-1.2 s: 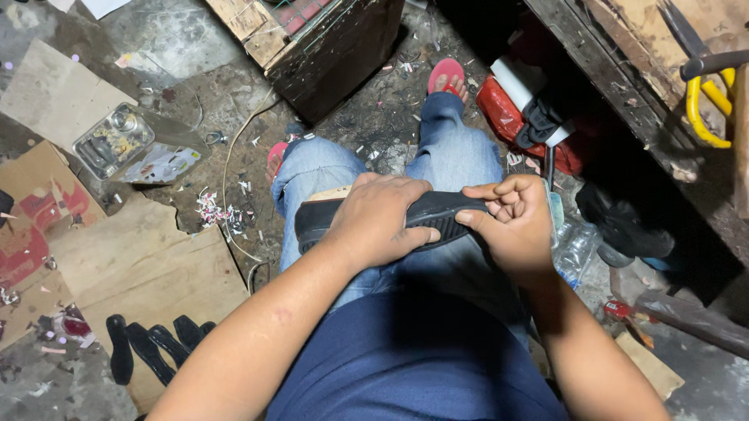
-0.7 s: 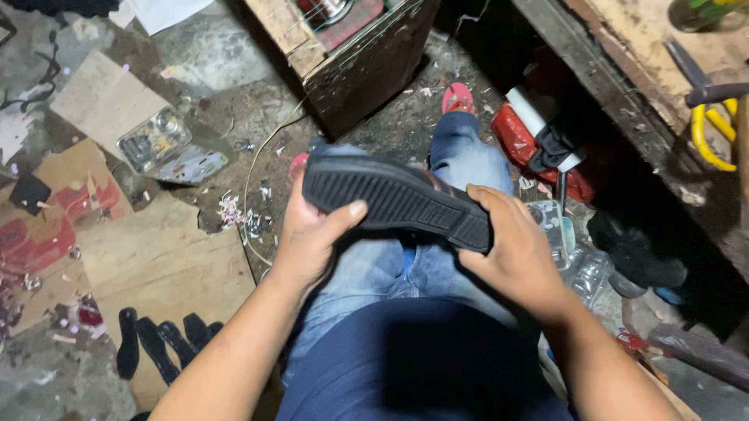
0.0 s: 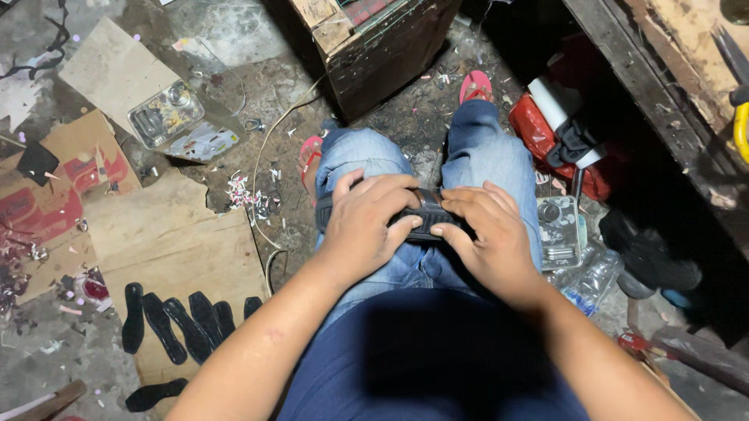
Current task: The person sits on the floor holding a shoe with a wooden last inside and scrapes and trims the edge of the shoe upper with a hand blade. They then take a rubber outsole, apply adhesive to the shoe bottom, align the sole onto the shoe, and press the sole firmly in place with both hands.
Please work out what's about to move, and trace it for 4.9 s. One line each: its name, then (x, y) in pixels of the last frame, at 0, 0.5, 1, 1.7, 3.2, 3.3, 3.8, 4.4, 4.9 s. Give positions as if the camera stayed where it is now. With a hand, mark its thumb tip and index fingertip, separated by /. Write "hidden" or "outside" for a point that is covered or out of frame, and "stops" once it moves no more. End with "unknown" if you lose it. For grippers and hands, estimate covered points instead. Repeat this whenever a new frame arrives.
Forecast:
black rubber-soled shoe on a last: (417, 215) (421, 225) (427, 227) (430, 229) (404, 230) (404, 231) (407, 223) (386, 229) (380, 237)
left hand: (415, 225)/(416, 204) (423, 223)/(423, 207) (425, 228)/(430, 211) (422, 236)/(432, 216) (391, 228)/(381, 220) (393, 232)/(383, 221) (396, 238)/(386, 225) (368, 232)/(357, 228) (365, 234)/(352, 224)
right hand: (436, 230)/(447, 206) (433, 223)/(447, 216) (460, 247)/(474, 212) (462, 245)/(473, 212) (411, 236)/(423, 211) (410, 239)/(415, 211) (399, 245)/(396, 210) (392, 243)/(387, 202) (381, 236)/(377, 211)

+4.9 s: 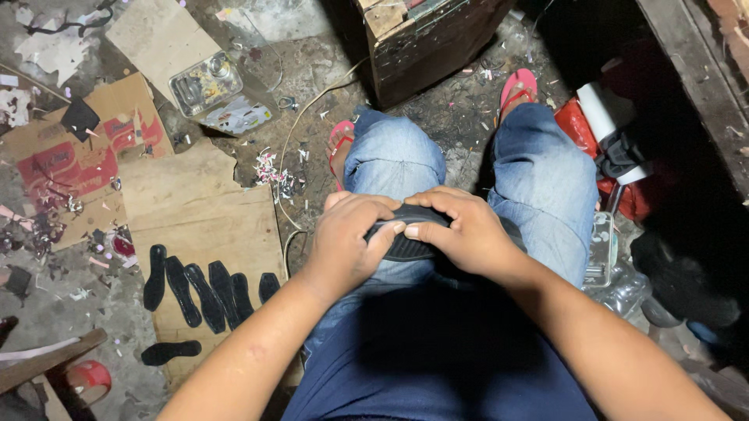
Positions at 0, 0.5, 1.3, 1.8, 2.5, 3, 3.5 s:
black rubber-soled shoe on a last: (412, 234) (488, 232) (543, 246) (519, 275) (441, 234) (446, 238) (449, 243)
left hand: (398, 228)/(386, 217) (485, 260)/(482, 201) (552, 281)/(566, 210) (529, 301)/(543, 239) (449, 249)/(445, 206) (428, 239)/(426, 213) (442, 254)/(422, 222)
right hand: (412, 232)/(411, 206) (524, 244)/(513, 200) (555, 257)/(585, 239) (527, 290)/(561, 275) (463, 252)/(476, 231) (454, 256)/(470, 225) (454, 261)/(474, 232)

